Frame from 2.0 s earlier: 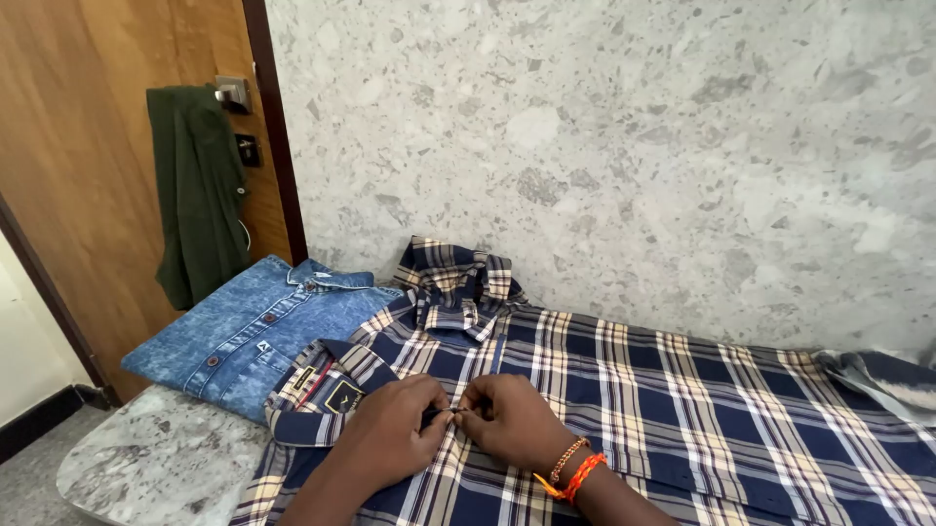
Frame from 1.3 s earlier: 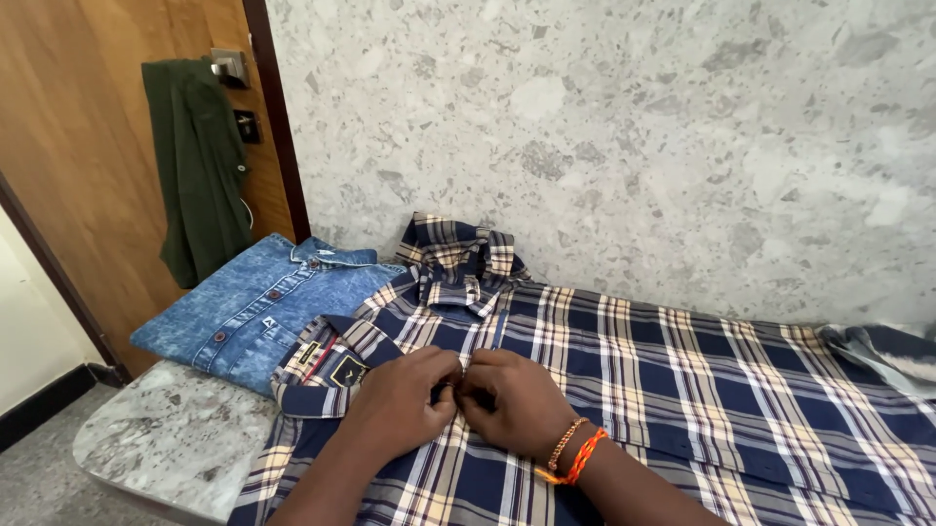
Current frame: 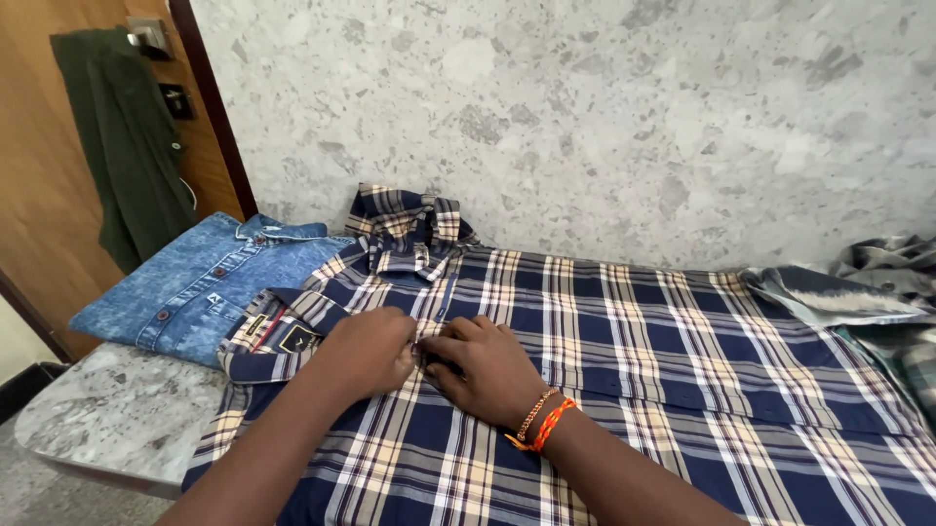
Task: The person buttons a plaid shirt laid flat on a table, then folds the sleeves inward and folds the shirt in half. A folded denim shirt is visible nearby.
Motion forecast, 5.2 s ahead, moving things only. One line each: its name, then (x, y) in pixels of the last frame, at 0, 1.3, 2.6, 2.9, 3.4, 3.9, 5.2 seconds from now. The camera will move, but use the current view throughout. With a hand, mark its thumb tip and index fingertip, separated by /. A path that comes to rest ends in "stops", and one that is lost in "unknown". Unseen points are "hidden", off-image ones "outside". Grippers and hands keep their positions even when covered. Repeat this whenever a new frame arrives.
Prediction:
navy and cream plaid shirt: (588, 383) (581, 378) (579, 370) (580, 368) (576, 361) (585, 367) (585, 368)
left hand: (401, 352)/(399, 346) (402, 357)/(404, 347) (449, 387)/(453, 324) (445, 385)/(453, 360) (468, 344)/(468, 341) (461, 357)/(463, 350) (471, 351)/(465, 348)
right hand: (432, 374)/(425, 349) (442, 374)/(412, 356) (489, 413)/(493, 351) (495, 396)/(483, 364) (486, 354)/(485, 332) (478, 373)/(478, 364) (478, 356)/(488, 352)

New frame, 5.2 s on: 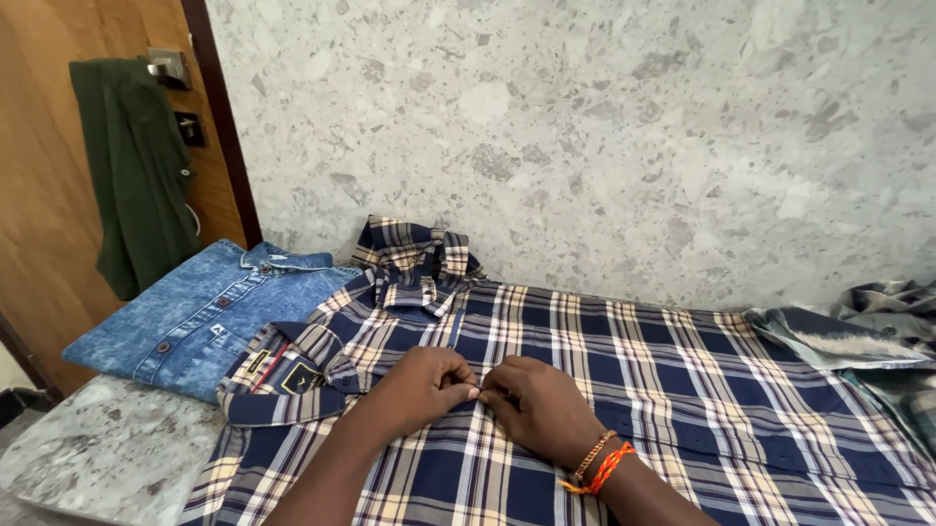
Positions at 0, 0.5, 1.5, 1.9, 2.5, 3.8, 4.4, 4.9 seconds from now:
navy and cream plaid shirt: (592, 416) (584, 416) (585, 417) (587, 418) (581, 417) (554, 425) (566, 418) (556, 421)
left hand: (475, 394)/(468, 391) (471, 393)/(466, 386) (471, 396)/(475, 389) (474, 392)/(475, 387) (480, 418)/(482, 384) (466, 336)/(430, 317) (472, 337)/(436, 308) (533, 392)/(496, 339)
right hand: (482, 400)/(492, 397) (482, 402)/(496, 396) (481, 404)/(493, 394) (489, 413)/(492, 406) (521, 429)/(512, 396) (588, 352)/(628, 329) (647, 383)/(688, 349) (572, 412)/(597, 360)

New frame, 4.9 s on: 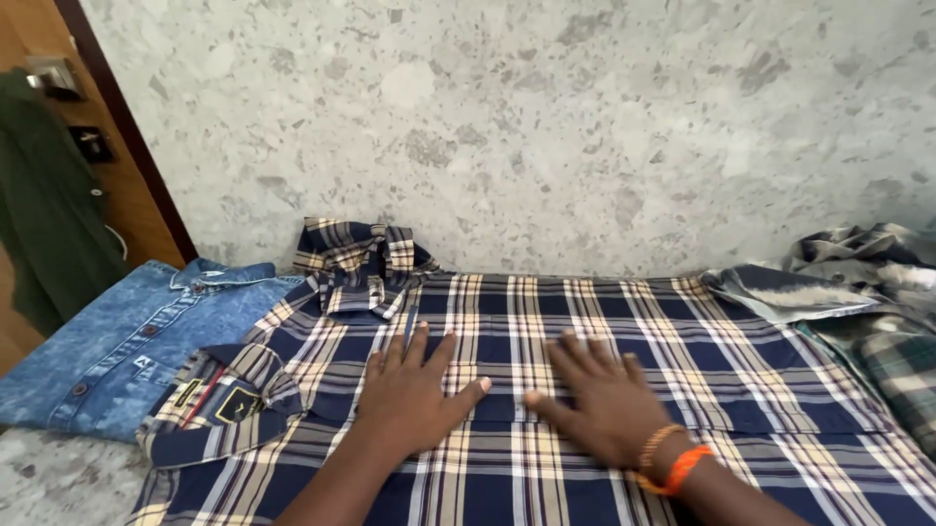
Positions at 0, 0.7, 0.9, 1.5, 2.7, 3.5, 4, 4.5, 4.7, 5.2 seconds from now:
left hand: (486, 384)/(448, 334) (491, 400)/(494, 375) (512, 422)/(506, 397) (512, 400)/(506, 398) (509, 395)/(510, 404) (512, 413)/(508, 407) (507, 409)/(501, 404) (504, 405)/(498, 399) (509, 401)/(502, 392) (511, 406)/(506, 398)
right hand: (528, 398)/(552, 341) (536, 435)/(535, 385) (527, 418)/(523, 401) (527, 431)/(523, 408) (522, 415)/(526, 403) (517, 417)/(529, 377) (524, 415)/(536, 404) (530, 421)/(524, 408) (538, 396)/(535, 404) (531, 396)/(529, 389)

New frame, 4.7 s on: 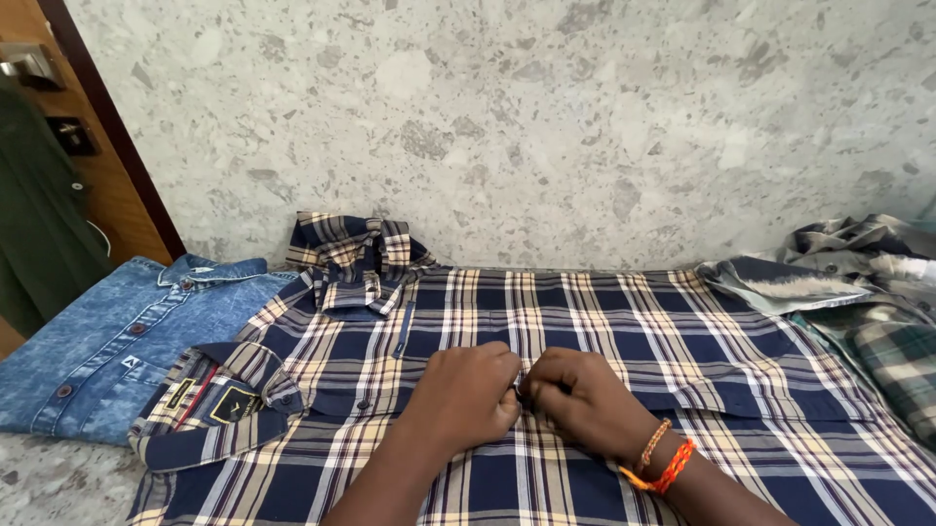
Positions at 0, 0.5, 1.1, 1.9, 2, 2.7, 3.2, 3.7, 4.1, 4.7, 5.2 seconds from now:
navy and cream plaid shirt: (512, 397) (511, 398) (506, 401) (510, 403) (506, 404) (500, 399) (500, 403) (503, 402) (485, 398) (457, 397) (474, 389)
left hand: (507, 395)/(500, 387) (509, 400)/(504, 392) (502, 412)/(490, 411) (504, 385)/(482, 335) (503, 384)/(479, 333) (498, 388)/(475, 329) (466, 320)/(433, 276) (442, 295)/(410, 267) (459, 314)/(432, 271) (401, 321)/(377, 284) (513, 334)/(480, 302)
right hand: (536, 390)/(533, 398) (528, 390)/(526, 383) (523, 412)/(516, 401) (527, 438)/(532, 366) (563, 425)/(577, 359) (550, 420)/(574, 355) (503, 336)/(522, 296) (596, 308)/(637, 272) (492, 337)/(517, 293) (560, 363)/(591, 313) (577, 348)/(600, 297)

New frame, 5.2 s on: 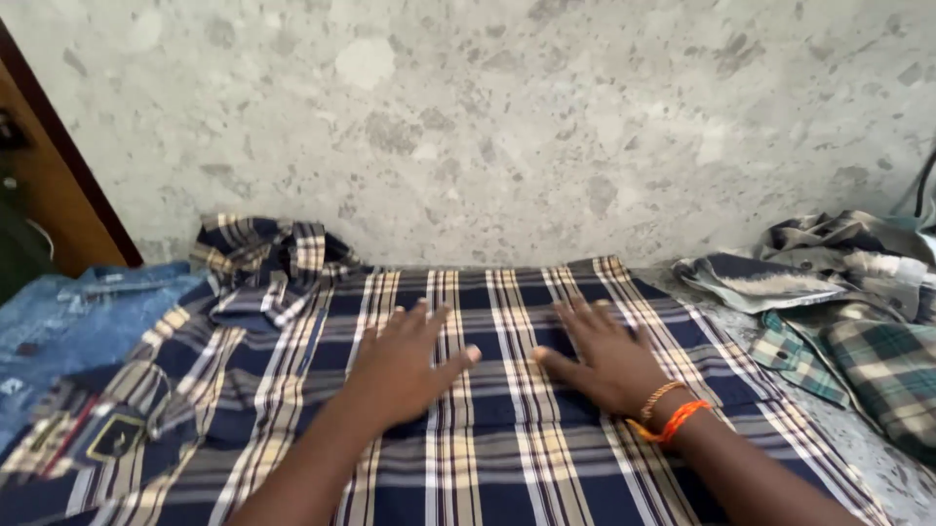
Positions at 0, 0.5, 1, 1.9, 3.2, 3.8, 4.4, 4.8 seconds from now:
left hand: (472, 344)/(441, 307) (474, 345)/(433, 319) (517, 406)/(511, 396) (499, 383)/(503, 382) (506, 397)/(499, 396) (503, 406)/(500, 396) (519, 404)/(508, 400) (517, 438)/(532, 383)
right hand: (543, 358)/(571, 302) (585, 330)/(611, 281) (533, 434)/(537, 406) (517, 415)/(519, 403) (525, 400)/(530, 389) (530, 425)/(526, 410) (555, 425)/(542, 399) (578, 418)/(559, 389)

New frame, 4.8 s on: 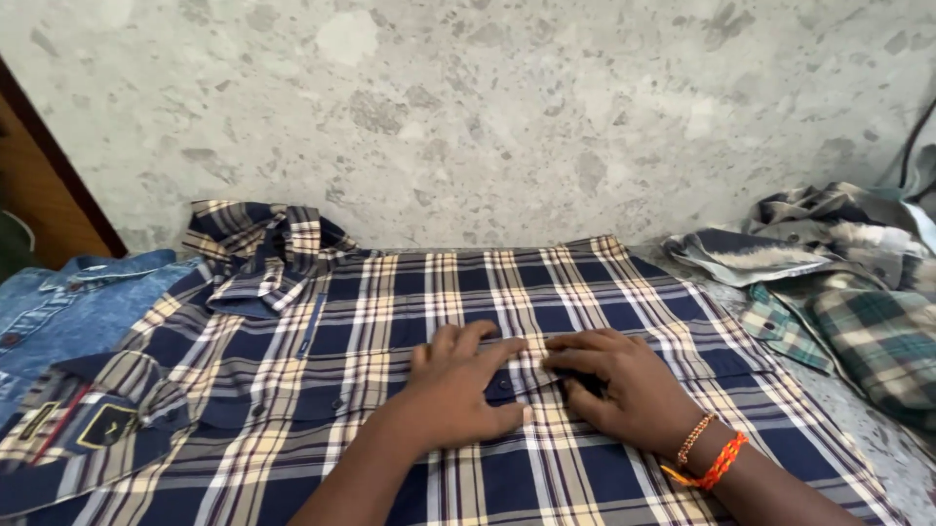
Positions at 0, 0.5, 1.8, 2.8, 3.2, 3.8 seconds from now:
left hand: (508, 416)/(521, 361) (543, 396)/(542, 349) (574, 364)/(571, 374) (580, 376)/(577, 373) (581, 375)/(572, 372) (576, 372)/(594, 360)
right hand: (568, 393)/(547, 366) (607, 393)/(605, 362) (597, 388)/(595, 373) (596, 380)/(603, 368) stops

